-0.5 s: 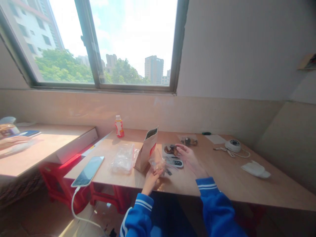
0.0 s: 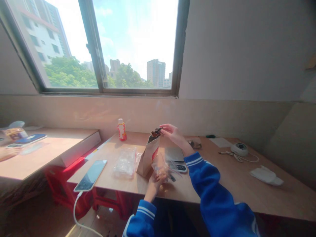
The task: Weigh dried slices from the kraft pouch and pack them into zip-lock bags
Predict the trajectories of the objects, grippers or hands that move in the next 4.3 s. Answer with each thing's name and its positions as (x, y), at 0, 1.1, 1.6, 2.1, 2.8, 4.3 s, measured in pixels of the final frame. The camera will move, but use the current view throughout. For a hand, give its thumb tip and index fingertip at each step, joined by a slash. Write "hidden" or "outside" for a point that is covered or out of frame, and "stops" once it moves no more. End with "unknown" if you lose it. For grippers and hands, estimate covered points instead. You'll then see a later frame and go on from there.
bunch of dark dried slices: hidden hidden (170, 175) (170, 176) (169, 170) (156, 135)
right hand: (161, 130)/(159, 128) (154, 135)/(153, 139) (174, 166)/(170, 168) (164, 172)/(164, 170) (168, 167)/(169, 167) (159, 133)/(158, 132)

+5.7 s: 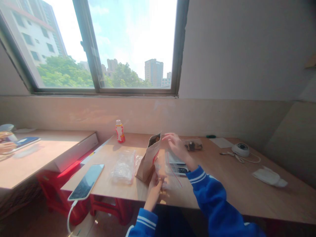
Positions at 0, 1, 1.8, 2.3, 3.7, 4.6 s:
clear zip-lock bag: hidden (169, 190) (124, 197) (124, 167) stops
clear zip-lock bag: (193, 145) (193, 145) (193, 145) (193, 147) (202, 192) (184, 191)
right hand: (170, 141)/(164, 141) (173, 181)/(171, 176) (190, 151)/(187, 149) (192, 154)/(192, 153) (202, 176)/(199, 179) (182, 188)/(181, 185)

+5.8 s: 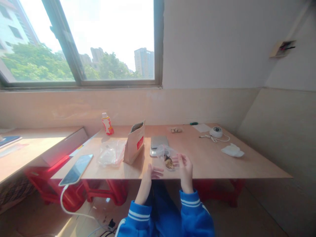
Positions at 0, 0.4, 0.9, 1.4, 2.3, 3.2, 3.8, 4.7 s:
clear zip-lock bag: (168, 159) (157, 158) (154, 154) (155, 155) (155, 156) (153, 155) (154, 154) (151, 151)
bunch of dark dried slices: hidden hidden hidden (158, 150) (137, 127) hidden hidden hidden
bunch of dark dried slices: hidden hidden hidden hidden hidden (156, 154) (158, 152) (140, 122)
left hand: (154, 163)/(161, 172) (159, 165)/(155, 156) (155, 160)/(151, 150) unknown
right hand: (180, 153)/(178, 156) (172, 155)/(172, 151) (156, 154)/(151, 149) (155, 154)/(153, 151) (141, 129)/(135, 124) (153, 160)/(150, 157) (152, 156)/(152, 154) (137, 123)/(137, 120)

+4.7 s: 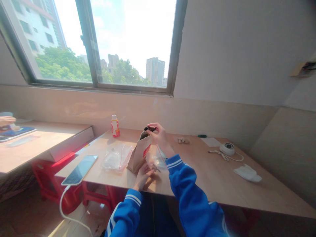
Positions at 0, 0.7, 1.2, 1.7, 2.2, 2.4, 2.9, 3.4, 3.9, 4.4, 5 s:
clear zip-lock bag: (157, 161) (157, 158) (158, 164) (161, 165) (159, 163) (159, 164) (160, 165) (158, 168) (149, 184) (114, 157) (118, 159)
bunch of dark dried slices: hidden hidden (158, 173) (160, 170) (164, 140) (151, 134) hidden hidden hidden hidden hidden
left hand: (156, 169)/(154, 163) (155, 168)/(154, 162) (154, 169)/(154, 165) (154, 167)/(154, 164) (153, 167)/(153, 164) (153, 167)/(153, 164) (153, 168)/(154, 164) (153, 168)/(153, 166) (139, 174)/(142, 169) (106, 156)/(103, 151) (121, 165)/(123, 158)
right hand: (147, 130)/(148, 127) (165, 152)/(162, 153) (154, 170)/(157, 169) (159, 170)/(160, 166) (167, 138)/(168, 137) (155, 132)/(157, 130) (150, 134)/(147, 141) (164, 138)/(160, 136) (157, 134)/(154, 132) (164, 141)/(162, 138) (151, 142)/(151, 136)

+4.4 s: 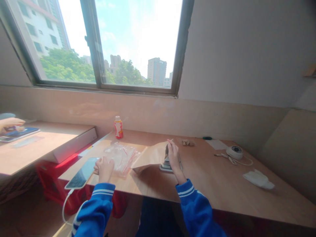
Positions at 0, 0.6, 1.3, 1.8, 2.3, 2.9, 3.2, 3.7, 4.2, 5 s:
kraft paper pouch: (151, 157) (147, 156) (145, 166) (142, 162) (144, 153) stops
zip-lock bag with pale slices: (187, 143) (187, 143) (187, 143) (187, 143) (187, 143) (187, 141) (187, 141) (208, 162) (200, 177) (188, 187)
left hand: (110, 158)/(107, 153) (125, 167)/(127, 160) (119, 165)/(121, 160) (120, 167)/(121, 160) (120, 167)/(121, 160) (119, 167)/(121, 160) (119, 166)/(121, 160) (117, 165)/(120, 159) (177, 181)/(177, 179) (185, 195)/(181, 197)
right hand: (170, 144)/(167, 140) (157, 145)/(156, 138) (151, 175)/(148, 167) (143, 174)/(137, 165) (149, 155)/(149, 149) (183, 149)/(180, 145) (184, 149)/(184, 141) (211, 168)/(218, 161) (211, 172)/(211, 165) (192, 176)/(189, 173)

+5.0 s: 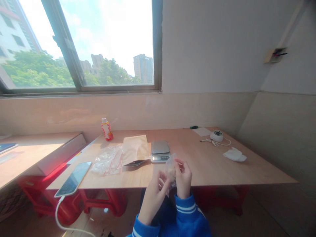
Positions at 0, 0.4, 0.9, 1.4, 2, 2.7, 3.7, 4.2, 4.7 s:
zip-lock bag with pale slices: (171, 171) (152, 168) (148, 167) (147, 169) (153, 173) (152, 171) (155, 170) (155, 169) (169, 166)
left hand: (169, 178)/(167, 181) (150, 170)/(151, 174) (151, 170)/(152, 171) (151, 171)/(152, 179) (153, 173)/(153, 181) (155, 169)/(157, 177) (157, 169)/(158, 176) (160, 171)/(158, 179) (156, 172)/(159, 183)
right hand: (176, 162)/(174, 160) (155, 169)/(154, 167) (153, 170)/(151, 172) (151, 171)/(149, 177) (155, 172)/(152, 179) (156, 169)/(154, 172) (157, 169)/(156, 171) (158, 169)/(158, 171) (181, 159)/(181, 160)

